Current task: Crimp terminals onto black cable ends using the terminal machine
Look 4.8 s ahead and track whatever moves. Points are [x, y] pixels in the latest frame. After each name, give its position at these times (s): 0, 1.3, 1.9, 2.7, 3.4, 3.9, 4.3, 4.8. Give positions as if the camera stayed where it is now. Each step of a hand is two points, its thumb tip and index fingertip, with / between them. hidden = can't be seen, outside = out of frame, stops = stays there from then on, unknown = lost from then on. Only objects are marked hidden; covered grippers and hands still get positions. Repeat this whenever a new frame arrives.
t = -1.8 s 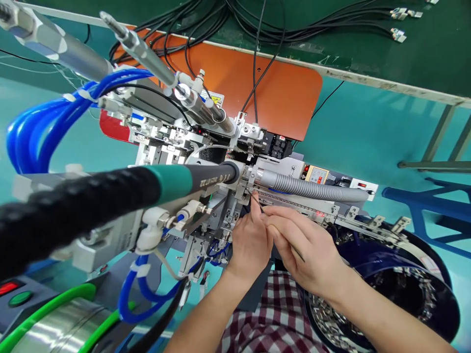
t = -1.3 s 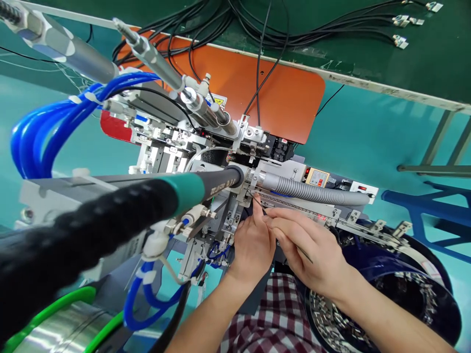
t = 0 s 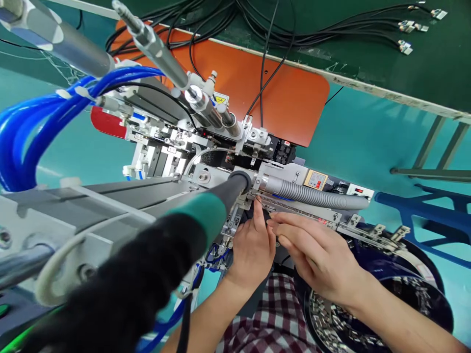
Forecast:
thin metal pick with hooked tip: [286, 232] [289, 227] [297, 231] [313, 243] [290, 233] [291, 233] [287, 232] [296, 238]
left hand: [266, 226]/[258, 198] [266, 227]/[259, 199] [268, 226]/[259, 198] [272, 233]/[263, 205] [270, 240]/[265, 213] [268, 237]/[261, 211] stops
right hand: [283, 240]/[270, 233] [288, 236]/[273, 227] [296, 240]/[284, 233] [305, 243]/[292, 237] [291, 242]/[278, 234] [291, 242]/[278, 236] [289, 240]/[274, 234] [293, 240]/[278, 237]

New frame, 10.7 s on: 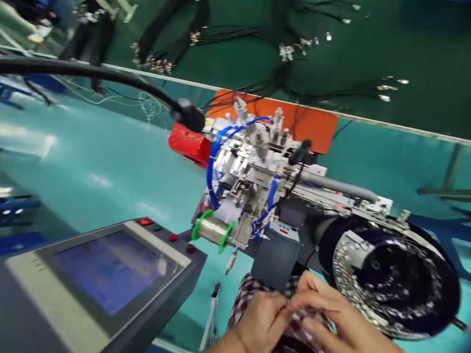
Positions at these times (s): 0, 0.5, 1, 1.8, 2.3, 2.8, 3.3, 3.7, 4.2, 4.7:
thin metal pick with hooked tip: [313, 312] [347, 214] [318, 202] [329, 195] [335, 198] [322, 196] [317, 197] [314, 197] [312, 194] [314, 193]
left hand: [295, 306]/[292, 329] [306, 229]/[304, 212] [302, 220]/[301, 203] [305, 205]/[303, 197] [308, 207]/[304, 197] [308, 207]/[303, 191] [306, 211]/[303, 193] [304, 211]/[303, 190] [306, 210]/[303, 192] [307, 210]/[304, 195]
right hand: [303, 316]/[292, 312] [337, 210]/[328, 206] [311, 200]/[303, 196] [321, 193]/[313, 192] [326, 196]/[317, 192] [313, 196]/[306, 193] [311, 194]/[302, 194] [311, 197]/[301, 196] [313, 196]/[302, 195] [319, 195]/[307, 196]

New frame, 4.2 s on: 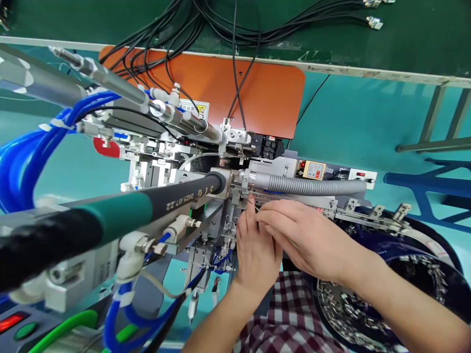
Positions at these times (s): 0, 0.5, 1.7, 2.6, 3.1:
thin metal pick with hooked tip: [271, 222] [274, 218] [275, 219] [289, 222] [353, 248]
left hand: [274, 229]/[265, 203] [274, 229]/[268, 207] [276, 229]/[267, 203] [278, 228]/[269, 209] [275, 238]/[270, 222]
right hand: [271, 228]/[256, 225] [281, 224]/[263, 225] [275, 225]/[257, 220] [284, 224]/[265, 221] [329, 244]/[312, 236]

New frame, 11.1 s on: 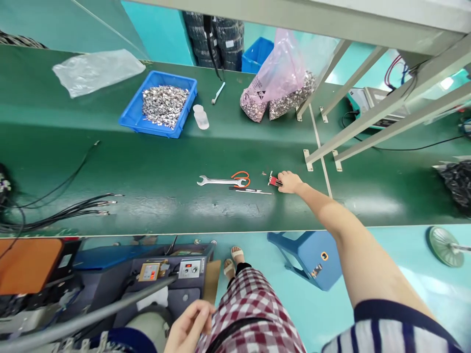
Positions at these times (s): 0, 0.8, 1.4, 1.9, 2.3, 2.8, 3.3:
hex key set in red holder: [274, 180] [291, 156] [289, 138] [277, 149] [277, 150] [279, 156] [255, 181]
small silver hex key: hidden hidden hidden [260, 172] [257, 170] [227, 169] [219, 244]
left hand: [209, 306]/[213, 314] [263, 181]/[257, 172] [261, 160]/[261, 162] [250, 166]/[253, 169] [252, 166]/[252, 171] [211, 164]/[213, 169] [193, 243]/[205, 244]
right hand: [279, 187]/[278, 181] [265, 191]/[259, 188] [270, 172]/[266, 182] [267, 176]/[263, 186] [267, 178]/[265, 188] [273, 179]/[273, 186] unknown

